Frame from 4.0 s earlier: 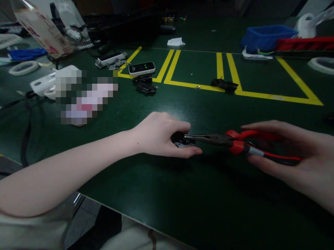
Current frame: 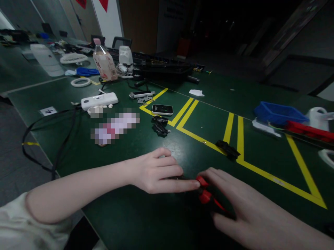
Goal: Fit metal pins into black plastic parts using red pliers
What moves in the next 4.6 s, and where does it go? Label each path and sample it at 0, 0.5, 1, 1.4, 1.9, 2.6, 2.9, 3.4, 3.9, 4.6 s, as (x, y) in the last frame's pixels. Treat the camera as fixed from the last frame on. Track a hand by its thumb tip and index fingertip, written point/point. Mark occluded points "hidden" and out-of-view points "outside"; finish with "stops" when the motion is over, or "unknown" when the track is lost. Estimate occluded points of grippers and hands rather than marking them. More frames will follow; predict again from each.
red-handled needle-nose pliers: (204, 190) (211, 173) (210, 182) (211, 180) (209, 183) (209, 182) (209, 181) (208, 182) (209, 185) (212, 180)
black plastic part: hidden (176, 180) (181, 185) (177, 189) (175, 189) (175, 187) (174, 185) (174, 186) (174, 186) (186, 175)
left hand: (178, 183)/(199, 184) (180, 197)/(192, 141) (181, 197)/(181, 176) (183, 202)/(174, 183) (182, 212)/(173, 183) (183, 207)/(174, 179) (182, 203)/(174, 179) (183, 204)/(175, 179) (181, 207)/(179, 191) (189, 200)/(193, 166)
right hand: (211, 206)/(196, 180) (211, 173)/(203, 162) (205, 174)/(205, 169) (205, 174)/(206, 168) (203, 176)/(205, 174) (204, 175)/(207, 173) (203, 174)/(208, 172) (203, 175)/(207, 175) (204, 176)/(206, 176) (207, 171)/(211, 172)

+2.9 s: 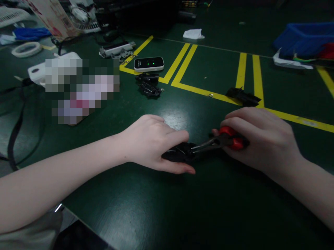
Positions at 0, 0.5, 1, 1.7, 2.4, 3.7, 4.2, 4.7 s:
red-handled needle-nose pliers: (226, 139) (224, 141) (226, 144) (229, 136) (235, 137) (247, 130) (252, 138) (248, 141)
black plastic part: (180, 152) (179, 153) (179, 154) (195, 137) (189, 138) (185, 121) (189, 132) (190, 146)
left hand: (193, 172)/(178, 145) (194, 173)/(180, 145) (193, 178)/(188, 158) (203, 167)/(202, 125) (200, 152)/(206, 129) (199, 131)/(201, 120) (196, 121)/(202, 124) (193, 107)/(210, 142)
right hand: (216, 133)/(223, 128) (216, 134)/(221, 132) (218, 134)/(221, 133) (222, 127)/(227, 128) (242, 127)/(241, 130) (245, 127)/(247, 127) (255, 132)/(252, 133) (255, 134)/(251, 138)

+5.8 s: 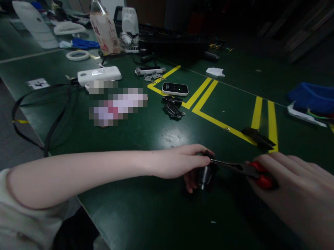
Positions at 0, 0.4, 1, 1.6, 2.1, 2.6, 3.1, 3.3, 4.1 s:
red-handled needle-nose pliers: hidden hidden (256, 181) (250, 181) (259, 178) (261, 179) (274, 175) (254, 165) (252, 159)
black plastic part: (205, 171) (204, 164) (203, 164) (207, 175) (210, 171) (212, 180) (202, 154) (192, 120) (205, 158)
left hand: (213, 160)/(215, 158) (230, 197)/(216, 146) (212, 135)/(214, 150) (225, 142)/(227, 180) (223, 196)/(222, 166) (223, 210)/(233, 181) (221, 169)/(217, 155) (201, 126)/(203, 128) (218, 177)/(217, 153)

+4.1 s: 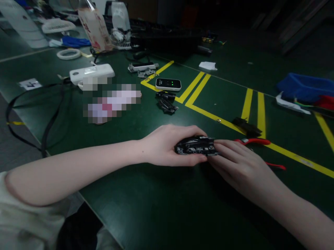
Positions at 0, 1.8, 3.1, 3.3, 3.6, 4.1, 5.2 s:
red-handled needle-nose pliers: (243, 143) (243, 143) (243, 143) (243, 143) (243, 143) (243, 143) (269, 150)
black plastic part: (196, 147) (196, 178) (203, 177) (203, 177) (203, 179) (202, 168) (199, 157)
left hand: (207, 162)/(208, 142) (206, 198)/(206, 176) (209, 201)/(213, 175) (209, 201)/(214, 174) (212, 203)/(212, 175) (215, 190)/(224, 164) (213, 173)/(217, 157)
right hand: (215, 158)/(204, 155) outside (238, 159)/(242, 161) (240, 157)/(238, 157) (232, 174)/(226, 168) (247, 158)/(253, 133) (305, 166)/(304, 139)

